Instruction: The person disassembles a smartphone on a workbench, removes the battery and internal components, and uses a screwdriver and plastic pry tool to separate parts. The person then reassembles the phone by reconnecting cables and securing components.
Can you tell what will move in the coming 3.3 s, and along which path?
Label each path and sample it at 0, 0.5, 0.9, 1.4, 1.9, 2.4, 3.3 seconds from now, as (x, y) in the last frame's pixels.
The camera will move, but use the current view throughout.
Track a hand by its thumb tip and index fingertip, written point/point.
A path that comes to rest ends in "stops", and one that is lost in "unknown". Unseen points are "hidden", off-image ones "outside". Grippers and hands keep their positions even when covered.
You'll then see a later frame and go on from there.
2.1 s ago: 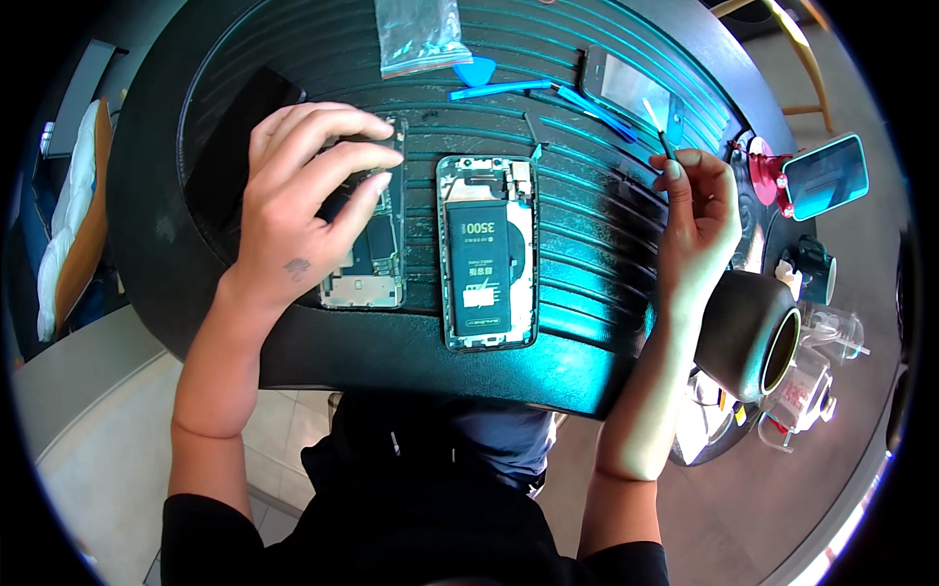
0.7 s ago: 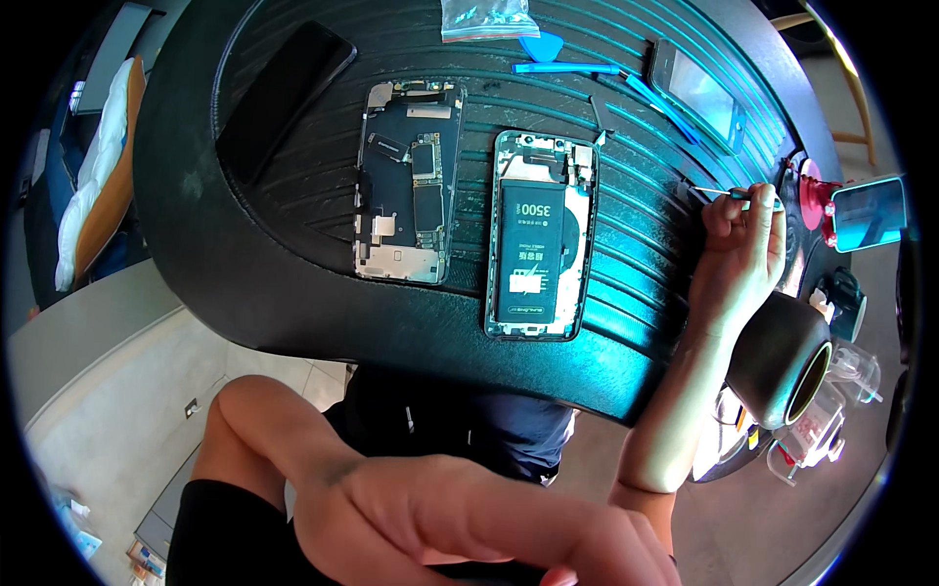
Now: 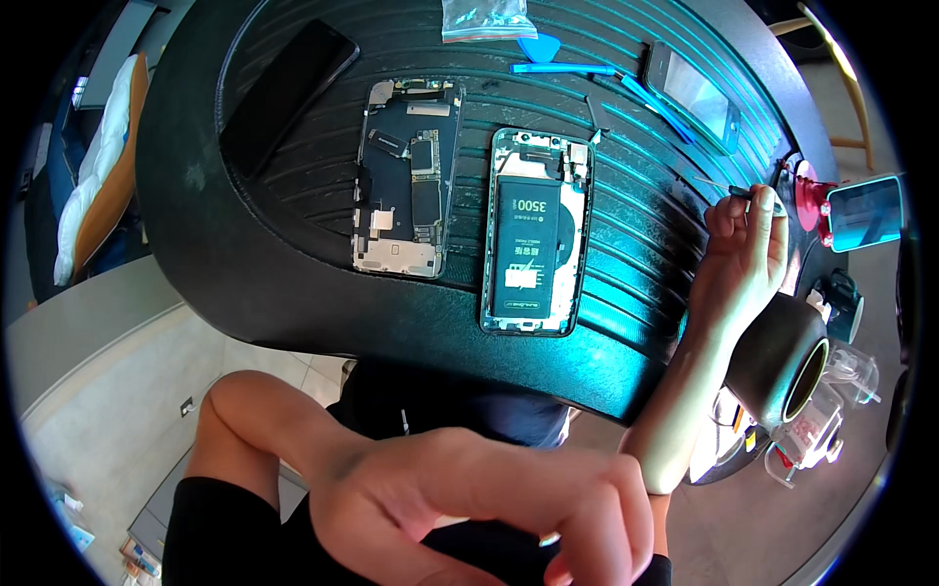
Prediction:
small black-handled screwdriver: (739, 192) (733, 232) (707, 233) (720, 222) stops
left hand: outside (499, 455)/(508, 449) (474, 424)/(480, 421) stops
right hand: (769, 195)/(753, 190) (734, 227)/(745, 227) (705, 241)/(718, 237) (733, 223)/(730, 217) (730, 221)/(729, 215) stops

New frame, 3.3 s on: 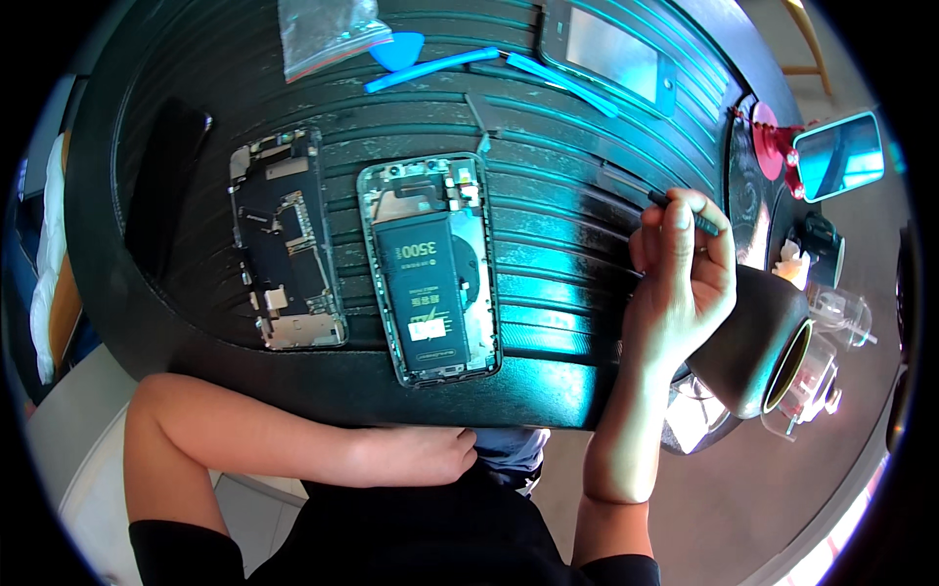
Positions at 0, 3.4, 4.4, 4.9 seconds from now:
small black-handled screwdriver: (662, 201) (547, 193) stops
right hand: (676, 205)/(677, 189) (550, 193)/(566, 172) (550, 202)/(567, 178) (552, 201)/(571, 177)

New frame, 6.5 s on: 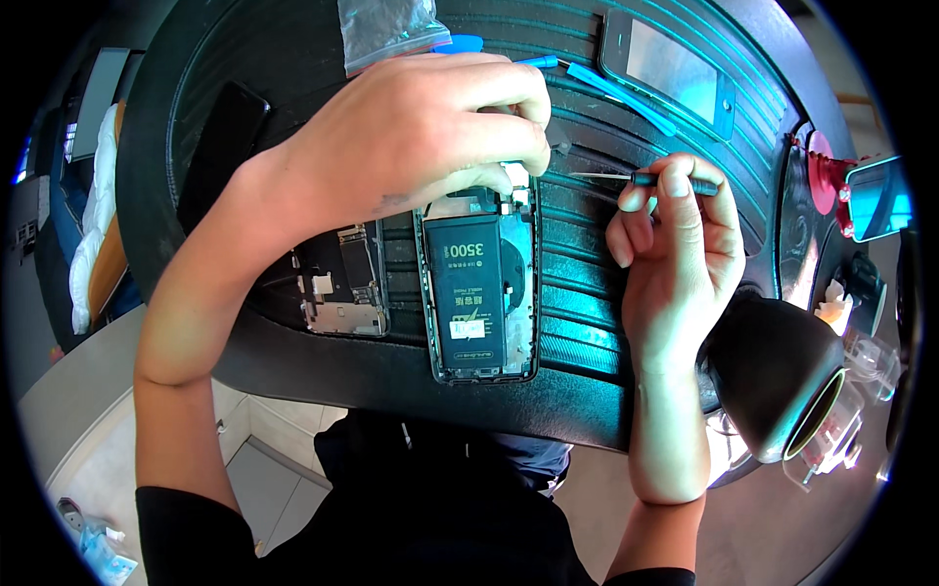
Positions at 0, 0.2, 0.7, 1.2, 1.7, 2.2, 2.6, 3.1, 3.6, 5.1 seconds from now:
small black-handled screwdriver: (646, 179) (646, 180) (629, 218) (630, 230) (625, 243) (667, 224) (649, 277) (638, 272) (635, 274) (615, 238)
small phone camera module with flex cable: (516, 176) (514, 176) (535, 202) (541, 215) (536, 219) (536, 206) (532, 194) (530, 198) (532, 201) (527, 188)
left hand: (501, 175)/(514, 157) (495, 171)/(513, 152) (516, 208)/(526, 170) (521, 220)/(532, 177) (516, 225)/(527, 181) (512, 216)/(536, 171) (513, 223)/(536, 171) (511, 219)/(534, 176) (514, 223)/(538, 179) (500, 209)/(524, 154)
right hand: (675, 171)/(663, 156) (681, 174)/(663, 161) (571, 209)/(560, 193) (552, 230)/(556, 199) (558, 230)/(570, 204) (755, 191)/(663, 170) (637, 375)/(669, 254) (574, 346)/(640, 258) (573, 346)/(633, 255) (609, 263)/(625, 222)

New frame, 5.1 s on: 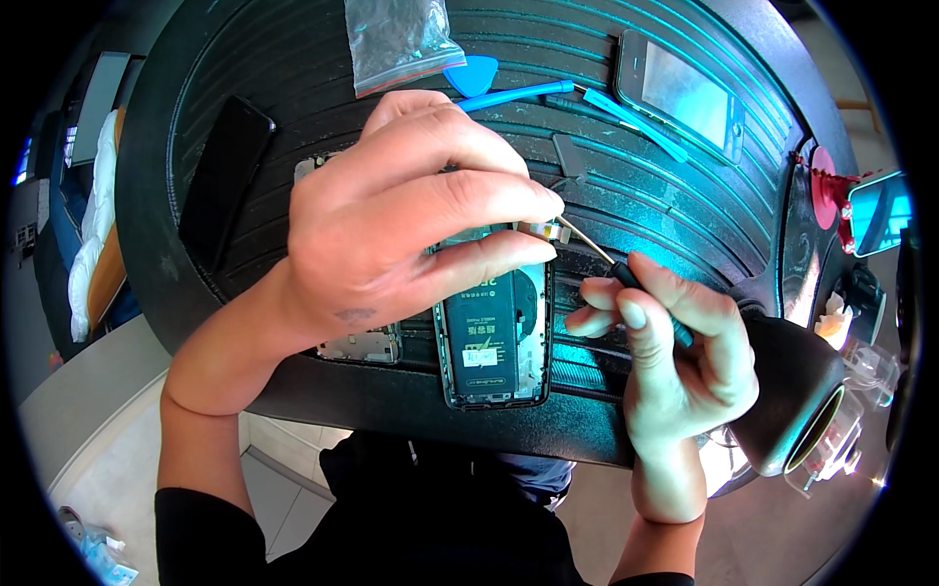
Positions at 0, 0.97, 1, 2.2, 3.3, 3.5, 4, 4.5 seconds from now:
small black-handled screwdriver: (627, 277) (683, 216) (683, 213) (670, 203) (660, 202) (661, 204) (655, 202) (560, 206)
small phone camera module with flex cable: (543, 230) (534, 211) (534, 213) (532, 215) (527, 208) stops
left hand: (514, 246)/(541, 196) (502, 219)/(531, 187) (504, 220)/(533, 189) (505, 211)/(517, 200) (491, 200)/(505, 188) (410, 171)/(429, 152) (506, 499)/(515, 483) unknown
right hand: (620, 302)/(636, 261) (710, 232)/(681, 200) (708, 226)/(681, 194) (696, 213)/(671, 183) (684, 208)/(663, 186) (681, 210)/(663, 190) (677, 203)/(658, 183) (570, 208)/(572, 183)

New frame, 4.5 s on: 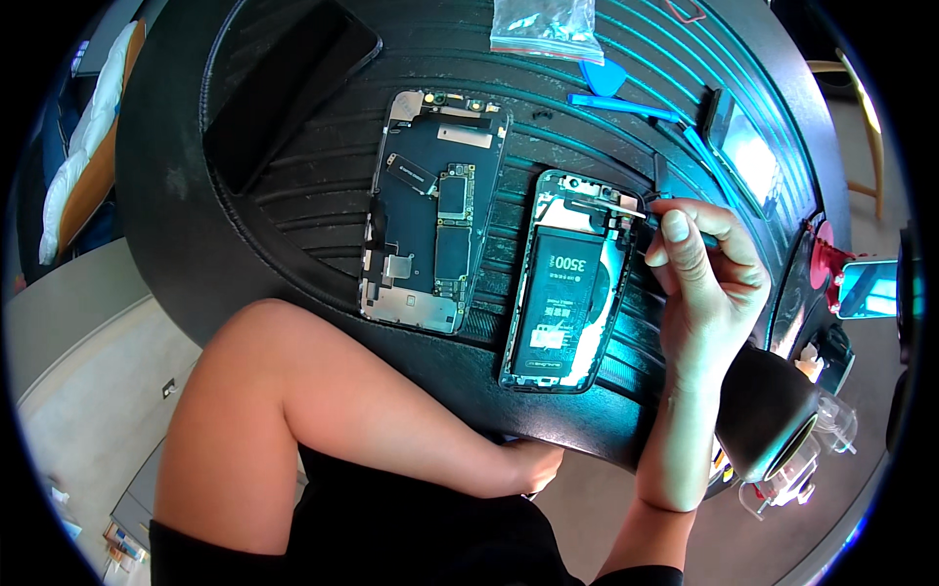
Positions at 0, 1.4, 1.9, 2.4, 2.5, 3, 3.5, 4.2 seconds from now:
small black-handled screwdriver: (656, 218) (636, 194) (630, 194) (616, 197) stops
right hand: (666, 222)/(668, 201) (630, 201)/(653, 174) (619, 197)/(648, 174) (604, 198)/(633, 179) (609, 199)/(631, 178) (611, 202)/(627, 178) (612, 207)/(630, 180) (620, 211)/(631, 181)

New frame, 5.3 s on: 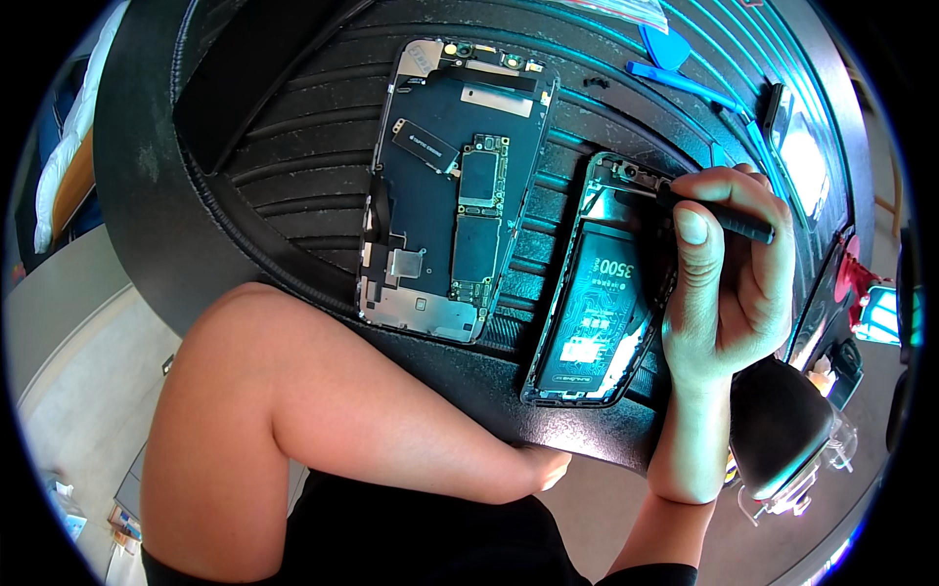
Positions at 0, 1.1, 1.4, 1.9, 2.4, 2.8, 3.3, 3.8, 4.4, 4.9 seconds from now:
small black-handled screwdriver: (672, 199) (671, 202) (668, 200) (663, 200) (658, 148) hidden hidden hidden hidden hidden
right hand: (672, 211)/(689, 176) (672, 209)/(690, 179) (665, 209)/(688, 177) (651, 207)/(683, 175) (608, 133)/(653, 148) (572, 137)/(646, 159) (637, 196)/(672, 111) (625, 172)/(663, 151) (683, 219)/(708, 184) (634, 208)/(701, 224)

